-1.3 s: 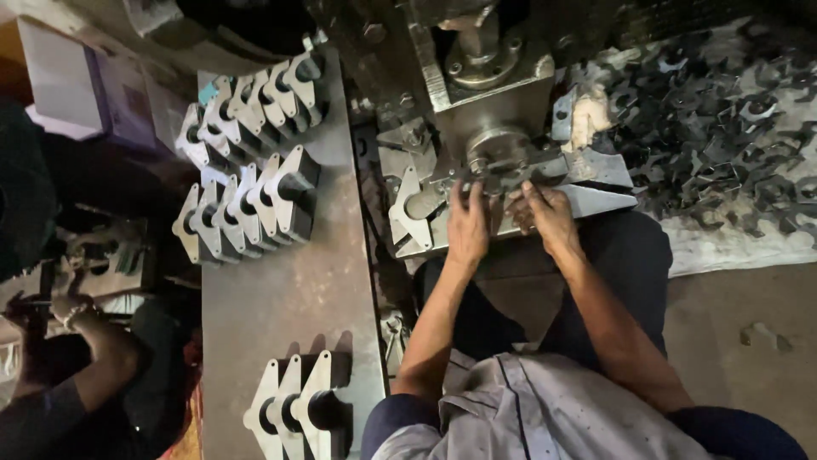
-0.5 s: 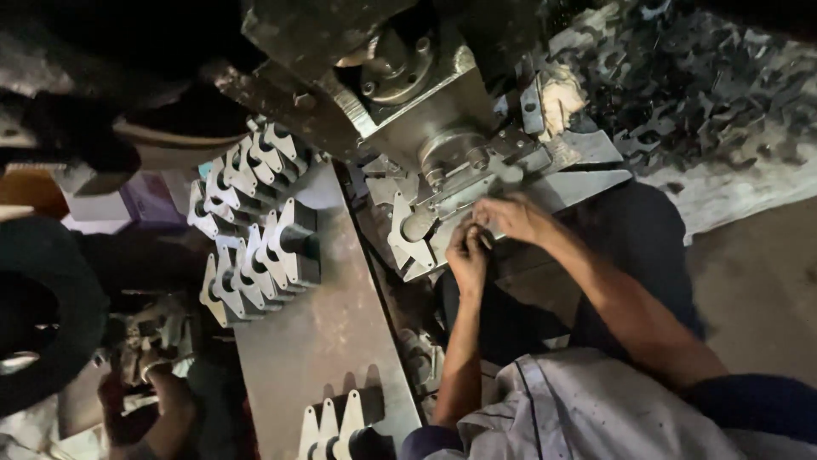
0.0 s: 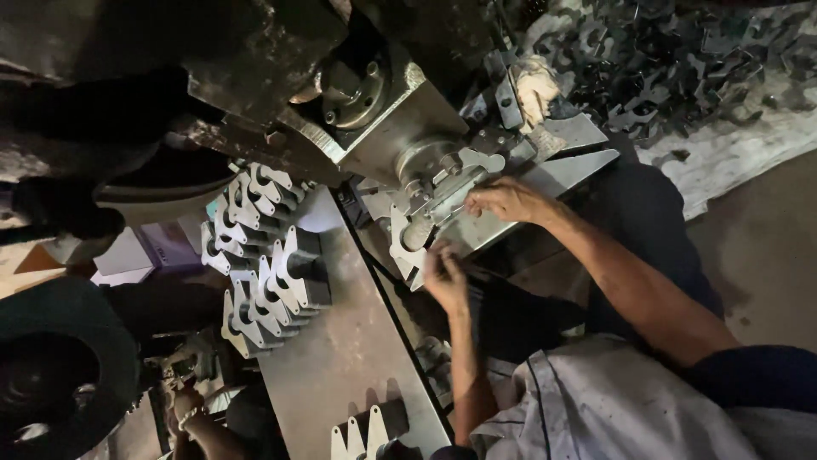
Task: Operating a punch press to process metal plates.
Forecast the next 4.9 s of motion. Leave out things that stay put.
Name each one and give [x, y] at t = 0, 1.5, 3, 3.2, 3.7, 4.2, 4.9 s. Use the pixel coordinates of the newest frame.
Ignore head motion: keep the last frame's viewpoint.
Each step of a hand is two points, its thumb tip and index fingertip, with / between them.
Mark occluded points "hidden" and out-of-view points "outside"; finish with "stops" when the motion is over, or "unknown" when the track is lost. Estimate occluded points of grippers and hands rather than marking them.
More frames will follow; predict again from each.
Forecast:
flat notched metal plate: [400, 245] [449, 213] [456, 220] [452, 199] [454, 190] [456, 187] [505, 159]
flat notched metal plate: hidden [388, 250] [388, 250] [388, 250] [393, 244] [395, 241] [437, 226]
left hand: [444, 249]/[446, 243] [435, 201]/[440, 212] [443, 214]/[442, 215] [465, 216]/[467, 211] [409, 257]/[410, 250] [397, 249]/[389, 268] [435, 223]/[435, 235]
right hand: [488, 203]/[468, 205] [474, 221]/[471, 227] [488, 215]/[475, 214] [472, 228]/[466, 229] [480, 208]/[467, 210] [470, 205]/[468, 177] [511, 157]/[498, 171]

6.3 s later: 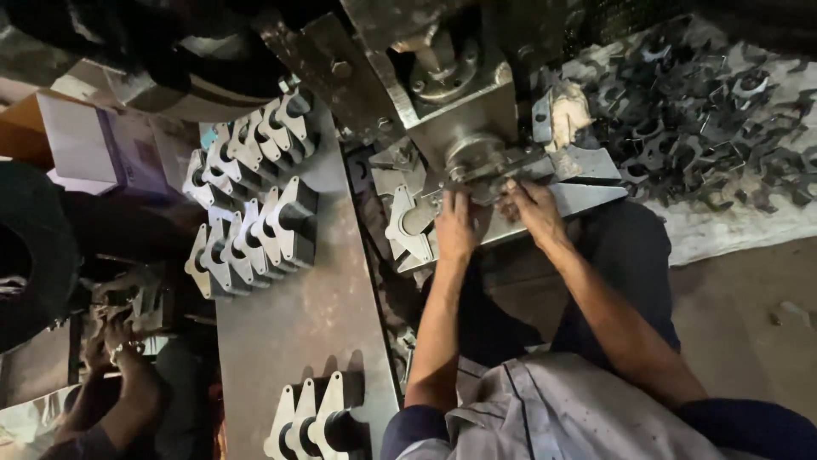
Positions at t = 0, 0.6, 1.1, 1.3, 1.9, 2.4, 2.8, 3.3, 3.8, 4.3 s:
flat notched metal plate: [483, 188] [489, 180] [493, 175] [493, 171] [513, 157] hidden hidden hidden hidden hidden
flat notched metal plate: [398, 227] [398, 227] [401, 217] [397, 214] [421, 226] [472, 194] [466, 193] [469, 203] [474, 193] [488, 186]
left hand: [471, 205]/[456, 186] [487, 221]/[494, 215] [402, 228]/[390, 224] [400, 225]/[386, 241] [413, 233]/[410, 240] [455, 183]/[456, 194] [458, 199]/[460, 209] [469, 239]/[460, 233] [463, 195]/[461, 192] [485, 236]/[492, 229]
right hand: [510, 181]/[499, 193] [501, 201]/[492, 197] [505, 202]/[491, 200] [501, 199]/[489, 197] [524, 168]/[513, 157] [494, 202]/[486, 209] [485, 203]/[482, 208] [491, 193]/[481, 206] [525, 185]/[508, 178] [506, 205]/[494, 202]

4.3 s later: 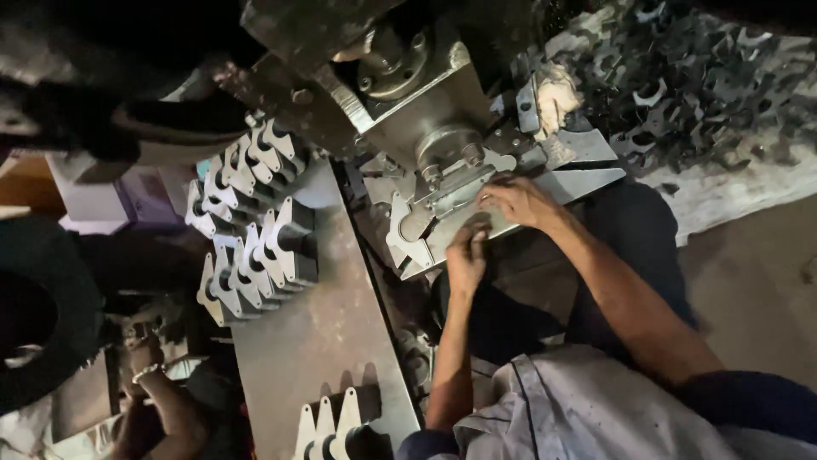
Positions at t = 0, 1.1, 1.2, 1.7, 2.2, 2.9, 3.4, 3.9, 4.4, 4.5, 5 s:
flat notched metal plate: [472, 181] [470, 173] [502, 153] hidden hidden hidden hidden hidden hidden hidden hidden
flat notched metal plate: [397, 233] [419, 234] [436, 233] [453, 195] [446, 193] [461, 192] [470, 181] [472, 183] [469, 185] [474, 179] [574, 99]
flat notched metal plate: hidden [392, 233] [392, 233] [392, 233] [392, 233] [392, 233] [392, 233] [392, 233] [398, 229] [396, 224] [448, 234]
left hand: [476, 231]/[482, 223] [416, 241]/[411, 246] [434, 237]/[428, 245] [451, 188]/[450, 195] [459, 213]/[461, 219] [458, 206]/[451, 187] [473, 205]/[474, 193] [435, 242]/[436, 236] [400, 234]/[392, 254] [396, 235]/[390, 252] [438, 238]/[436, 249]
right hand: [492, 198]/[480, 197] [506, 166]/[493, 153] [513, 160]/[503, 150] [480, 202]/[474, 209] [473, 199]/[470, 204] [499, 178]/[490, 181] [481, 217]/[475, 219] [486, 201]/[478, 200] [482, 197]/[485, 168] [485, 194]/[494, 160] [567, 123]/[554, 133]

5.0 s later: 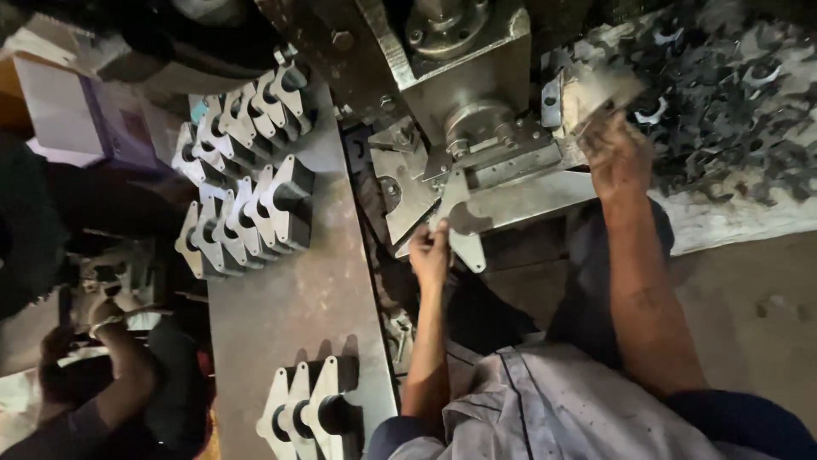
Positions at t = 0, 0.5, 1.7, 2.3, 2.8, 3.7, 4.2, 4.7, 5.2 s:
flat notched metal plate: [453, 220] [469, 186] [476, 175] [477, 202] [493, 177] [497, 170] [499, 164] [517, 146] hidden
left hand: [442, 223]/[437, 234] [458, 173]/[458, 191] [464, 191]/[464, 178] [472, 196]/[473, 196] [501, 226]/[504, 218] [508, 243]/[512, 237] [504, 248]/[509, 243] [442, 276]/[441, 260] [396, 298]/[389, 280]
right hand: [593, 127]/[579, 135] [487, 193]/[482, 199] [517, 170]/[499, 166] [526, 208]/[515, 200] [514, 195]/[503, 192] [523, 188]/[510, 186] [517, 186]/[507, 183] [525, 157]/[522, 144] [517, 177]/[517, 184]

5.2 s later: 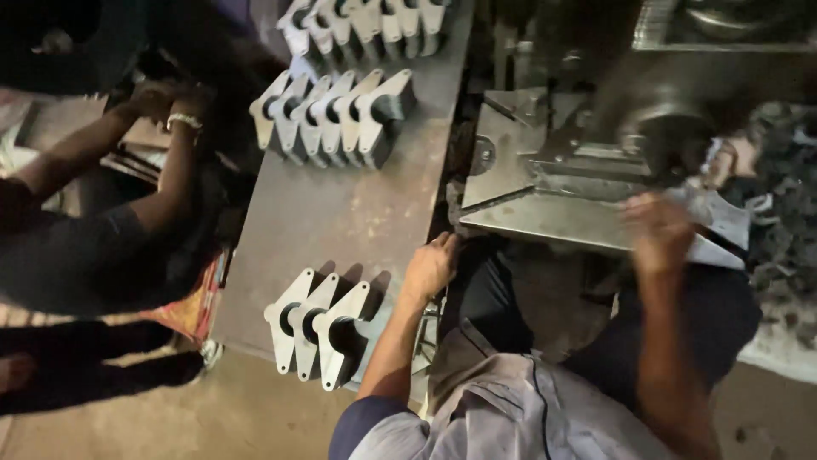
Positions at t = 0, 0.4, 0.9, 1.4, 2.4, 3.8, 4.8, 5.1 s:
stack of notched metal plates: [379, 116] [379, 116] [403, 121] [422, 152] [442, 217] [498, 190] [493, 147] [500, 141]
left hand: [453, 255]/[455, 235] [427, 223]/[413, 208] [428, 220]/[408, 205] [421, 214]/[392, 200] [434, 211]/[423, 195] [490, 186]/[487, 176] [485, 137]/[470, 146] [491, 137]/[482, 148]
right hand: [654, 204]/[643, 209] [401, 193]/[424, 135] [386, 174]/[405, 121] [433, 207]/[439, 152] [476, 237]/[455, 239] [510, 230]/[504, 228] [553, 257]/[533, 251] [541, 249]/[524, 247]

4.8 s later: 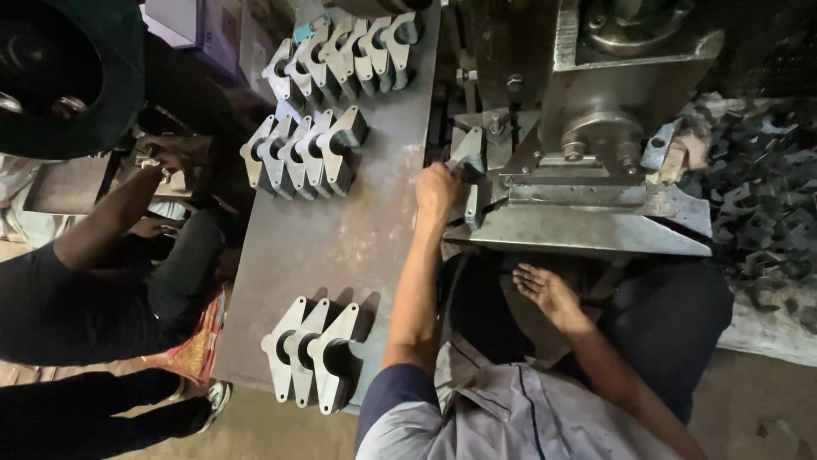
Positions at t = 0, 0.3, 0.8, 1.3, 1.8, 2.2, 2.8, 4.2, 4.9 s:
flat notched metal plate: hidden hidden [531, 195] [537, 186] [532, 189] [544, 189] [562, 185] [628, 174] hidden
flat notched metal plate: hidden hidden [449, 170] [449, 170] [449, 170] [449, 170] [449, 170] [508, 212] [533, 188]
left hand: [456, 165]/[444, 175] [458, 164]/[452, 175] [528, 199]/[526, 214] [528, 241]/[529, 242] [526, 243]/[528, 244] [539, 213]/[533, 184] [541, 220]/[549, 209] [503, 209]/[493, 215] [530, 191]/[526, 204]
right hand: [537, 270]/[518, 267] [522, 262]/[507, 263] [551, 213]/[543, 222] [551, 200]/[546, 212] [547, 195]/[540, 210] [588, 198]/[560, 207] [566, 209]/[559, 205] [638, 188]/[633, 181] [549, 211]/[543, 215]

